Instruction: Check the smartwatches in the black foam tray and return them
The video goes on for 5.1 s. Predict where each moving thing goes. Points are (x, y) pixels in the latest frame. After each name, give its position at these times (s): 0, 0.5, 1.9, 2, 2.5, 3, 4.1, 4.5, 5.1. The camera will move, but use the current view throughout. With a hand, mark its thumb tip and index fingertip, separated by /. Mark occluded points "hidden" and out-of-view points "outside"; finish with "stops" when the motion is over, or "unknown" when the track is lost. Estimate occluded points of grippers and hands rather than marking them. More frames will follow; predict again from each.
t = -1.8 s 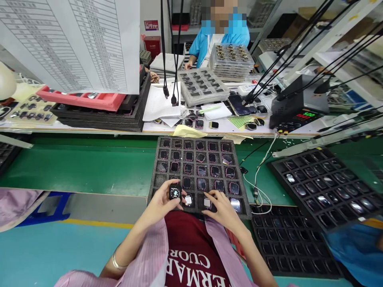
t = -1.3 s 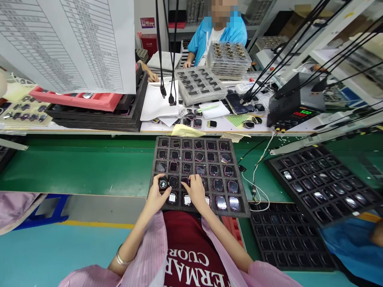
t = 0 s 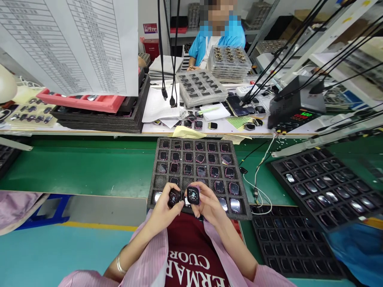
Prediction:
left hand: (181, 202)/(178, 193) (181, 202)/(177, 193) (174, 194)/(177, 181) (174, 195)/(178, 182) (177, 197)/(181, 185) (180, 199)/(177, 192) stops
right hand: (198, 193)/(191, 185) (197, 195)/(191, 187) (197, 195)/(192, 177) (197, 195)/(193, 176) (198, 195)/(194, 179) (197, 197)/(191, 183) stops

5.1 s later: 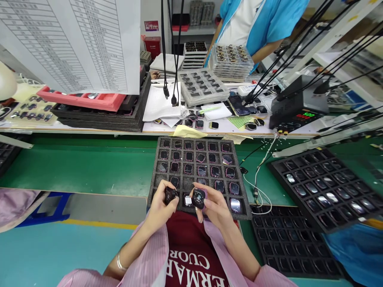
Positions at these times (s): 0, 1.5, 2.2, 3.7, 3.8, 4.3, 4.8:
right hand: (204, 199)/(194, 183) (196, 200)/(191, 188) (201, 198)/(193, 184) (200, 197)/(191, 180) stops

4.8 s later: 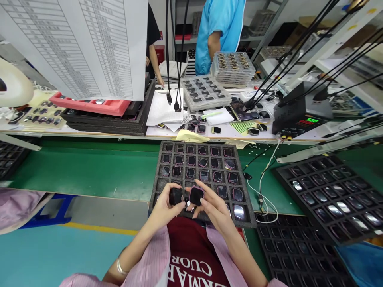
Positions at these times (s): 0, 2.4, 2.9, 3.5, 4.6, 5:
left hand: (184, 202)/(180, 188) (184, 198)/(179, 192) (177, 198)/(182, 186) (183, 200)/(180, 189) stops

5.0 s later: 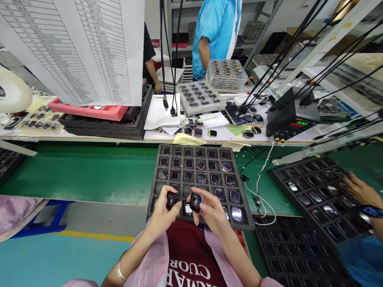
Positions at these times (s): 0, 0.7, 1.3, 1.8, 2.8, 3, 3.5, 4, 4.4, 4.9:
purple smartwatch: (195, 202) (196, 201) (195, 200) (198, 201) (194, 201) (192, 202) (193, 203) (194, 202) (194, 203) (200, 208)
right hand: (200, 204)/(193, 190) (201, 204)/(194, 189) (199, 201)/(191, 185) (200, 202)/(196, 181) (199, 205)/(191, 188) (198, 205)/(190, 189) (197, 206)/(191, 189) (198, 204)/(192, 188) (198, 205)/(192, 190) (205, 211)/(196, 193)

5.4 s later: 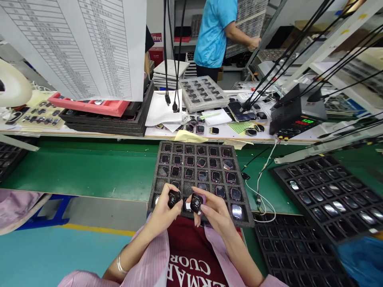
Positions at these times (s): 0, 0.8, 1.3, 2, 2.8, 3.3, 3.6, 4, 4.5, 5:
black smartwatch: (174, 199) (178, 197) (178, 197) (172, 193) (161, 185) stops
purple smartwatch: (196, 203) (200, 198) (201, 198) (189, 189) stops
purple smartwatch: hidden hidden hidden hidden (177, 185) (179, 194) (177, 195) (178, 196) (176, 193) (175, 193)
purple smartwatch: hidden hidden hidden hidden (209, 187) (199, 194) stops
left hand: (182, 200)/(177, 192) (177, 197)/(181, 188) (180, 197)/(181, 189) (175, 196)/(173, 183) (180, 186)/(180, 185) (182, 187)/(184, 181) (186, 196)/(184, 186) (184, 197)/(184, 183) stops
right hand: (202, 205)/(193, 186) (201, 200)/(199, 178) (202, 196)/(197, 179) (189, 191)/(188, 181) (208, 186)/(207, 183) (205, 195)/(199, 181) (204, 199)/(195, 185) (203, 196)/(196, 184) stops

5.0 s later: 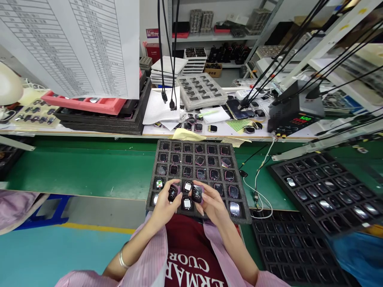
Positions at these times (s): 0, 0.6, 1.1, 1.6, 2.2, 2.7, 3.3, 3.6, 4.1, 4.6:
purple smartwatch: (173, 192) (172, 193) (174, 192) (177, 193) (178, 193) (177, 192) (173, 184) (174, 190) stops
purple smartwatch: (197, 194) (201, 196) (196, 193) (199, 195) (199, 196) (199, 186) (200, 191) stops
dark smartwatch: (233, 191) (233, 191) (233, 191) (233, 191) (233, 191) (233, 191) (233, 191) (233, 197) (264, 215) (253, 206)
dark smartwatch: (221, 208) (221, 208) (221, 208) (221, 208) (221, 208) (221, 208) (221, 208) (221, 208) (229, 218) (231, 206)
left hand: (180, 193)/(179, 182) (179, 194)/(177, 182) (182, 196)/(178, 180) (177, 194)/(180, 181) (180, 192)/(181, 183) (179, 190)/(181, 183) (183, 190)/(182, 179) (219, 209)/(218, 207) (236, 217)/(228, 215) (241, 208)/(232, 196)
right hand: (201, 193)/(194, 181) (206, 197)/(198, 183) (201, 196)/(193, 181) (200, 196)/(197, 179) (202, 192)/(197, 180) (197, 190)/(197, 178) (216, 188)/(216, 185) (226, 193)/(228, 195) (277, 220)/(263, 204) (265, 208)/(251, 192)

